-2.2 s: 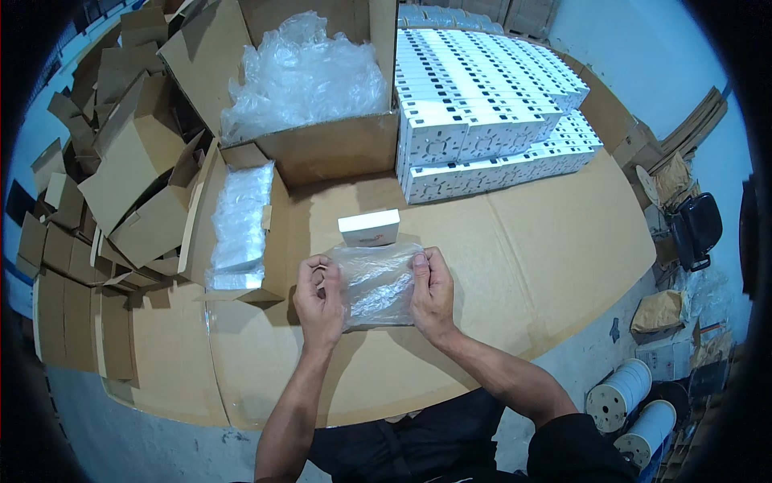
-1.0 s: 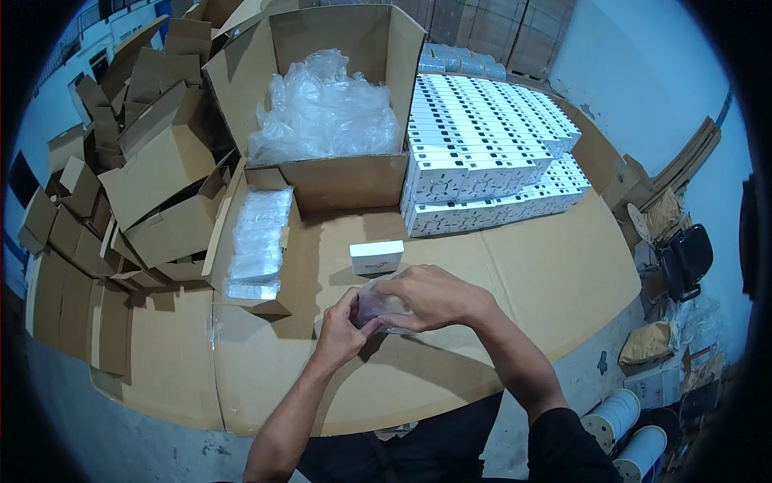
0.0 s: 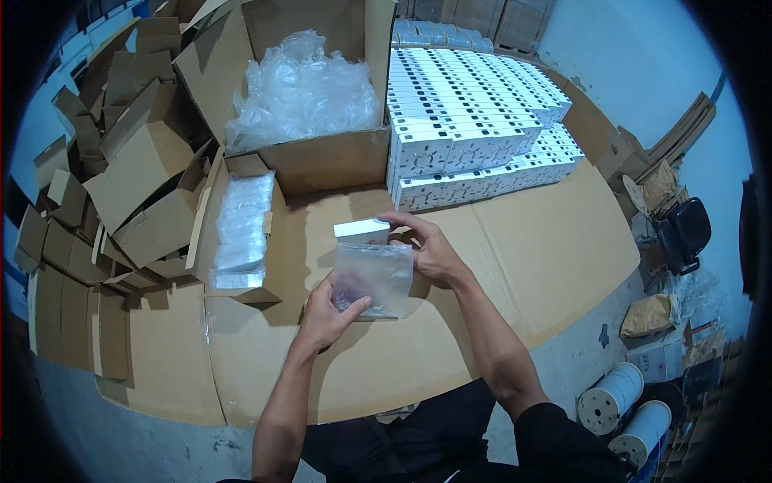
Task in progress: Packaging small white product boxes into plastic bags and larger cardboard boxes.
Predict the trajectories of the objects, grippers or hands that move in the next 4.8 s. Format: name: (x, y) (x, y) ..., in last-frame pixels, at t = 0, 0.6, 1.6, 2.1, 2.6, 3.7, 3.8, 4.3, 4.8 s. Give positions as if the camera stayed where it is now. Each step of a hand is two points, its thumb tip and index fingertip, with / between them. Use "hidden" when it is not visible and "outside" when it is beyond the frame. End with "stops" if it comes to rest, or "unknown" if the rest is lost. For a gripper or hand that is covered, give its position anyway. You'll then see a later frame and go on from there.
clear plastic bag: (374, 281) (373, 282) (373, 289) (361, 268) (359, 250) (362, 266) (366, 263) stops
small white product box: (362, 233) (390, 201) (373, 265) (361, 266) (359, 252) (363, 267) (367, 265) stops
left hand: (369, 302)/(360, 280) (369, 305)/(358, 279) (365, 294)/(358, 276) (346, 260)/(344, 252) (325, 235)/(340, 225) (347, 249)/(339, 260) (347, 248)/(339, 258) (334, 242)/(330, 255) (365, 269)/(358, 247)
right hand: (390, 246)/(379, 219) (414, 221)/(429, 202) (396, 249)/(400, 239) (382, 249)/(374, 248) (387, 233)/(374, 228) (380, 250)/(393, 252) (381, 247)/(393, 248) (380, 260)/(374, 249) (384, 262)/(377, 247)

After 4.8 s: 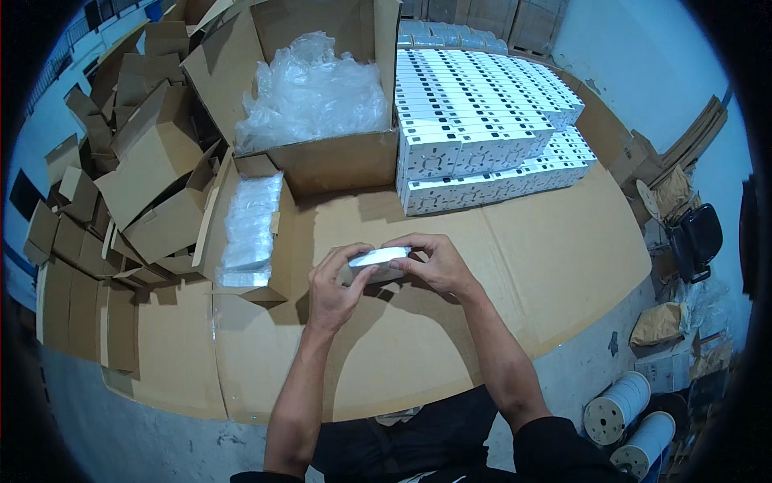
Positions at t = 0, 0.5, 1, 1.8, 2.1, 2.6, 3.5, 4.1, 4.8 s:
clear plastic bag: (378, 264) (381, 259) (300, 222) (250, 253) (248, 255) (248, 264) hidden hidden hidden
small white product box: (378, 264) (381, 259) (301, 224) (250, 253) (248, 255) (248, 264) hidden hidden hidden
long cardboard carton with bagged products: (249, 229) (249, 229) (249, 229) (249, 229) (249, 229) (249, 229) (249, 229) (263, 240) (348, 306)
left hand: (373, 271)/(366, 248) (371, 273)/(356, 243) (373, 360)/(346, 324) (374, 360)/(348, 327) (376, 361)/(349, 328) (374, 359)/(348, 325) (346, 339)/(284, 312) (279, 289)/(228, 278) (301, 345)/(262, 300)
right hand: (391, 264)/(385, 249) (404, 256)/(397, 244) (332, 239)/(327, 220) (280, 257)/(272, 239) (275, 260)/(272, 244) (281, 266)/(267, 250) (376, 230)/(367, 188) (418, 307)/(416, 277) (399, 329)/(433, 318)

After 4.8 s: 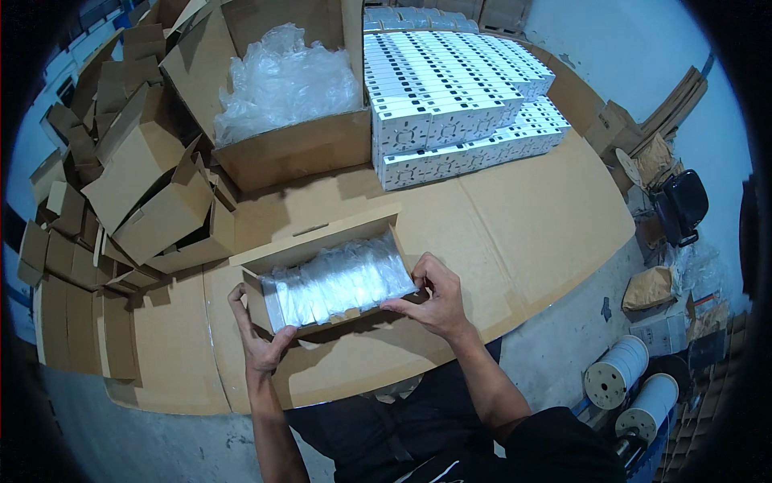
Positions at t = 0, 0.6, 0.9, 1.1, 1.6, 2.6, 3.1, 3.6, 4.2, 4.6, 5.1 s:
long cardboard carton with bagged products: (333, 280) (331, 277) (330, 274) (331, 272) (328, 267) (342, 268) stops
left hand: (292, 327)/(250, 286) (294, 332)/(267, 289) (285, 317)/(270, 288) (284, 313)/(272, 289) (287, 308)/(248, 273) (286, 288)/(284, 265) (296, 307)/(285, 277) (306, 314)/(290, 288) (308, 316)/(294, 295) stops
right hand: (386, 299)/(418, 286) (389, 295)/(413, 285) (392, 289)/(406, 278) (400, 285)/(410, 280) (397, 266)/(404, 251) (405, 281)/(394, 243) (370, 313)/(376, 292) (368, 318)/(376, 296) (373, 316)/(374, 303) (382, 312)/(375, 300) (417, 281)/(420, 270)

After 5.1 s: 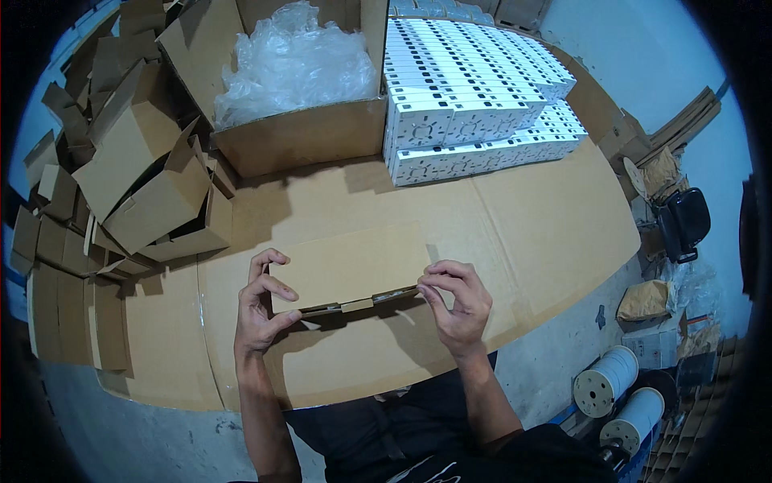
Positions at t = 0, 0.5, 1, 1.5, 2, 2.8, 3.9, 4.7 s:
long cardboard carton with bagged products: (352, 272) (347, 273) (347, 270) (348, 267) (286, 297) (118, 332) (114, 327) (109, 331)
left hand: (304, 320)/(290, 301) (308, 320)/(291, 302) (346, 309)/(315, 304) (329, 310)/(305, 277) (284, 353)/(239, 323) (141, 358)/(118, 364) (131, 348)/(113, 361) (156, 113)/(142, 115)
right hand: (423, 286)/(428, 277) (371, 313)/(374, 305) (371, 302)/(376, 297) (399, 291)/(400, 280) (471, 255)/(469, 239) (471, 252)/(470, 242) (467, 259)/(464, 254) (459, 268)/(457, 261)

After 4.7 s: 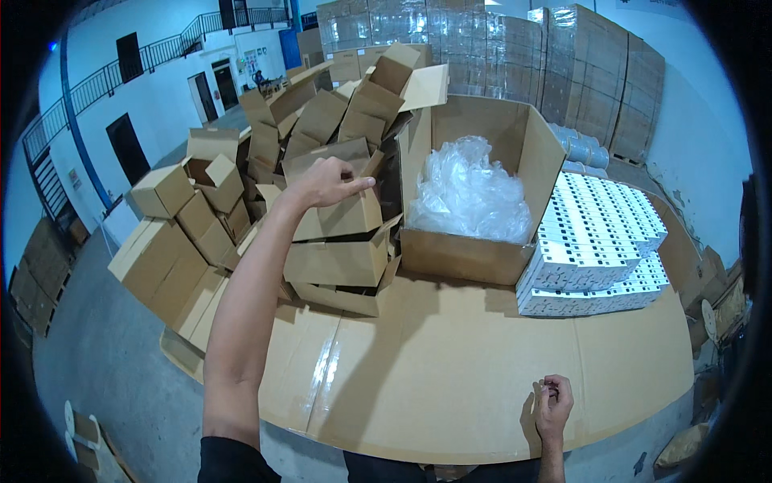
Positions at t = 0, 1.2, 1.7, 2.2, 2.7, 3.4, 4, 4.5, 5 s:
empty long cardboard carton: (334, 202) (422, 347) (449, 357) (427, 377) (421, 337) (403, 301) (419, 302) stops
left hand: (369, 189)/(349, 181) (350, 372)/(358, 362) (357, 348)/(353, 331) (437, 457)/(373, 374) (389, 366)/(389, 361) (375, 315)/(372, 313) (361, 359)/(359, 351) (440, 380)/(445, 364) (451, 347)/(453, 337)
right hand: (547, 386)/(547, 381) (510, 287)/(492, 285) (514, 365)/(516, 341) (458, 398)/(480, 394) (454, 339)/(461, 347) (432, 290)/(434, 297) (440, 294)/(439, 313) (507, 401)/(512, 392) (619, 319)/(620, 316)

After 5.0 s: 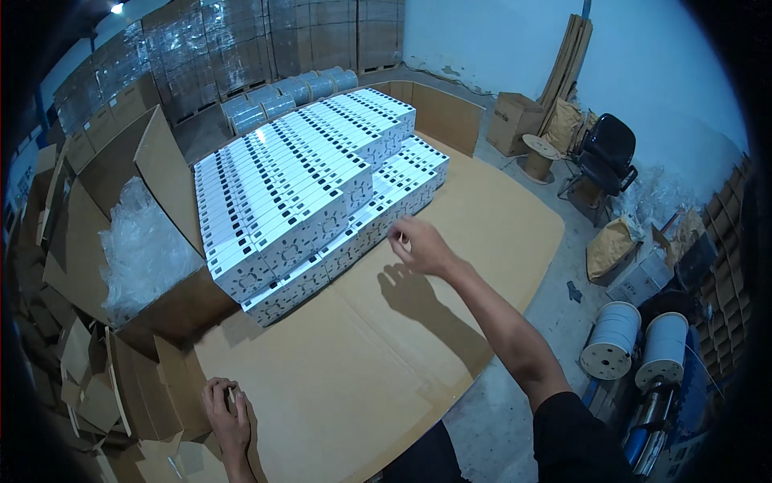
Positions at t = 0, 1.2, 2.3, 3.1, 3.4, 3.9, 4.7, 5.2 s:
small white product box: hidden (350, 284) (238, 362) (222, 372) stops
clear plastic bag: hidden hidden hidden hidden (129, 226) (163, 328) (253, 399) (272, 410)
left hand: (239, 399)/(232, 390) (249, 378)/(245, 368) (240, 377)/(222, 360) (129, 254)/(129, 238) (114, 222)/(112, 217) (121, 325)/(122, 316) (226, 407)/(238, 406) (238, 407)/(252, 409)
right hand: (396, 244)/(395, 239) (373, 288)/(365, 271) (266, 362)/(258, 342) (295, 374)/(282, 355) (297, 373)/(285, 356) (276, 366)/(271, 344) (286, 398)/(289, 402) (278, 383)/(283, 384)

